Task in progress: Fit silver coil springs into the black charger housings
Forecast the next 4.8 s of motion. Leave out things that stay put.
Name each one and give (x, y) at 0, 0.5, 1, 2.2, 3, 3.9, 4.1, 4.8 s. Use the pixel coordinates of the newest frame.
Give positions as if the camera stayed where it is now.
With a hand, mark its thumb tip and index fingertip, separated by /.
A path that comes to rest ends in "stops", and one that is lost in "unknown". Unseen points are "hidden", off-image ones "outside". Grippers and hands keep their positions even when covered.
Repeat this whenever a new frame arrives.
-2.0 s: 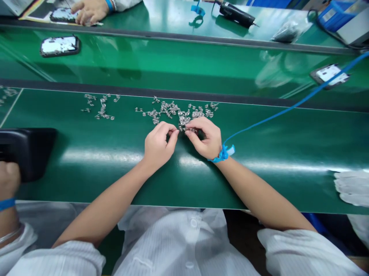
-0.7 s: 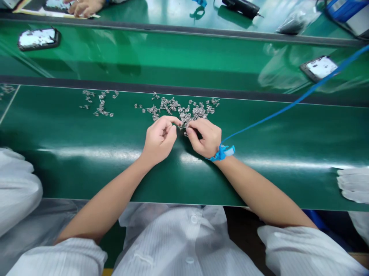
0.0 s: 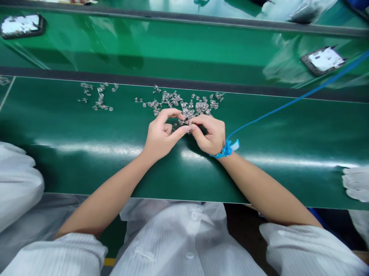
tangled bunch of silver coil springs: (187, 125) (186, 122) (182, 131) (188, 130) (192, 139) (185, 134) (187, 136) (189, 128)
left hand: (186, 127)/(181, 117) (179, 123)/(182, 118) (179, 125)/(180, 127) (185, 130)/(186, 132) (189, 143)/(188, 147) (181, 130)/(178, 133) (181, 132)/(185, 129) (184, 129)/(187, 127)
right hand: (190, 126)/(186, 128) (192, 124)/(186, 125) (184, 131)/(183, 130) (188, 133)/(189, 131) (192, 146)/(197, 150) (187, 131)/(188, 134) (187, 134)/(192, 135) (192, 132)/(190, 129)

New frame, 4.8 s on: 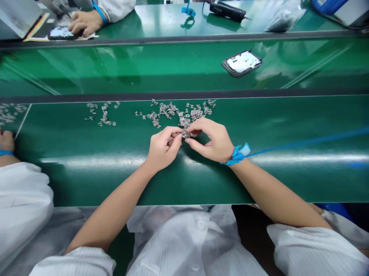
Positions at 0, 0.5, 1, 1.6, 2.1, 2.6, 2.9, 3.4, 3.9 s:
tangled bunch of silver coil springs: (185, 134) (186, 135) (187, 145) (185, 135) (189, 134) (185, 137) (184, 138) (183, 139) (186, 143)
left hand: (181, 135)/(184, 133) (182, 137)/(185, 136) (184, 145)/(186, 149) (180, 137)/(180, 138) (182, 144)/(182, 148) (157, 139)/(155, 136) (181, 144)/(179, 142) (178, 144)/(181, 143) (177, 144)/(179, 144)
right hand: (188, 137)/(186, 135) (185, 135)/(186, 133) (193, 143)/(191, 148) (187, 136)/(189, 136) (195, 139)/(188, 139) (189, 136)/(191, 136) (186, 143)/(189, 139) (188, 140)/(186, 140) (184, 152)/(177, 137)

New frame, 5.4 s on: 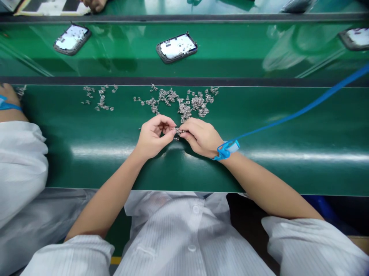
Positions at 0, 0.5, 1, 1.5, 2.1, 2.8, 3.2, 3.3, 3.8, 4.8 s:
tangled bunch of silver coil springs: (178, 133) (180, 127) (178, 133) (178, 133) (179, 130) (179, 128) (182, 126) (181, 125) (181, 129) (180, 128)
right hand: (180, 135)/(178, 134) (181, 131)/(178, 126) (185, 131)/(176, 127) (183, 133)/(179, 131) (186, 131)/(185, 125) (186, 130)/(183, 130) (190, 124)/(188, 124) (188, 126)/(187, 126) (186, 126)/(187, 121) (179, 138)/(181, 117)

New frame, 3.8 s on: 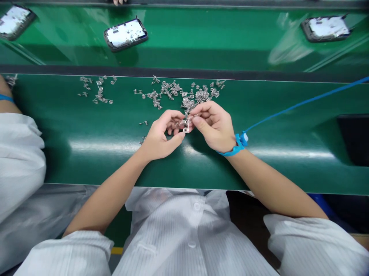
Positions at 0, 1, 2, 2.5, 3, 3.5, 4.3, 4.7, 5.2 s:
tangled bunch of silver coil springs: (186, 124) (184, 123) (188, 130) (184, 128) (187, 124) (189, 128) (186, 133) (179, 124) (183, 134)
left hand: (186, 133)/(185, 124) (183, 125)/(182, 124) (188, 132)/(192, 126) (184, 130)/(184, 131) (179, 125)/(183, 129) (181, 128)/(184, 134) (182, 133)/(179, 132) (176, 123)/(168, 121) (182, 134)/(178, 134)
right hand: (193, 121)/(193, 116) (184, 134)/(185, 112) (190, 127)/(191, 115) (177, 137)/(189, 131) (193, 122)/(193, 119) (194, 125)/(189, 125) (194, 133)/(195, 131) (192, 126)/(185, 129) (187, 133)/(187, 132)

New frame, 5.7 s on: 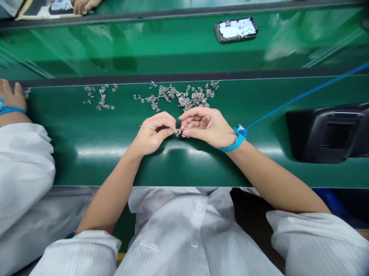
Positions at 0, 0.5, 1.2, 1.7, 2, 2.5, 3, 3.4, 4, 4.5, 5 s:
black charger housing: (324, 135) (324, 135) (324, 135) (324, 135) (324, 135) (324, 135) (324, 135) (324, 135) (324, 135) (279, 146) (176, 162)
tangled bunch of silver coil springs: (178, 133) (177, 131) (176, 130) (177, 130) (176, 125) (178, 123) (177, 123) hidden hidden hidden hidden
left hand: (177, 130)/(176, 133) (177, 126)/(171, 128) (177, 127)/(171, 129) (176, 127)/(173, 130) (174, 124)/(172, 121) (176, 126)/(182, 119) (175, 124)/(180, 122) (186, 136)/(187, 135) (193, 150)/(190, 154) (201, 164)/(204, 162) (201, 190)/(197, 171)
right hand: (182, 135)/(182, 123) (186, 129)/(185, 135) (183, 131)/(182, 131) (180, 127)/(177, 127) (187, 123)/(179, 127) (184, 122)/(185, 119) (187, 127)/(180, 131) (197, 110)/(188, 106) (279, 108)/(274, 107) (291, 122)/(294, 123) (203, 155)/(197, 159)

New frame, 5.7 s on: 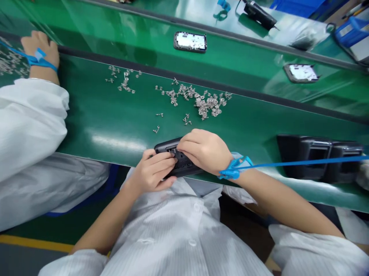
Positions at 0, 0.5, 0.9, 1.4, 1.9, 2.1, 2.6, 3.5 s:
black charger housing: (179, 157) (177, 157) (169, 162) (123, 141) (116, 117) (118, 112) stops
black charger housing: (306, 157) (306, 157) (306, 157) (306, 157) (306, 157) (306, 157) (303, 148) (200, 149)
left hand: (176, 177)/(177, 169) (178, 173)/(175, 170) (167, 190)/(166, 173) (132, 165)/(130, 146) (127, 134)/(122, 120) (162, 156)/(161, 141) (188, 167)/(188, 162) (214, 193)/(213, 161)
right hand: (182, 147)/(180, 149) (182, 147)/(177, 150) (184, 132)/(178, 133) (161, 127)/(159, 130) (154, 127)/(154, 125) (167, 128)/(162, 127) (318, 143)/(312, 142) (214, 141)/(210, 144)

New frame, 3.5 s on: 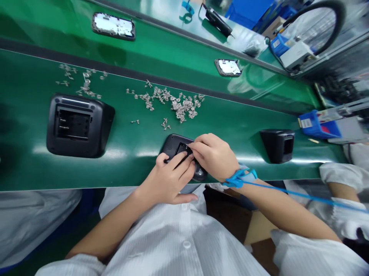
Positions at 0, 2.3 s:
black charger housing: (182, 156) (125, 144)
left hand: (199, 198)/(194, 165) (206, 187)/(211, 167)

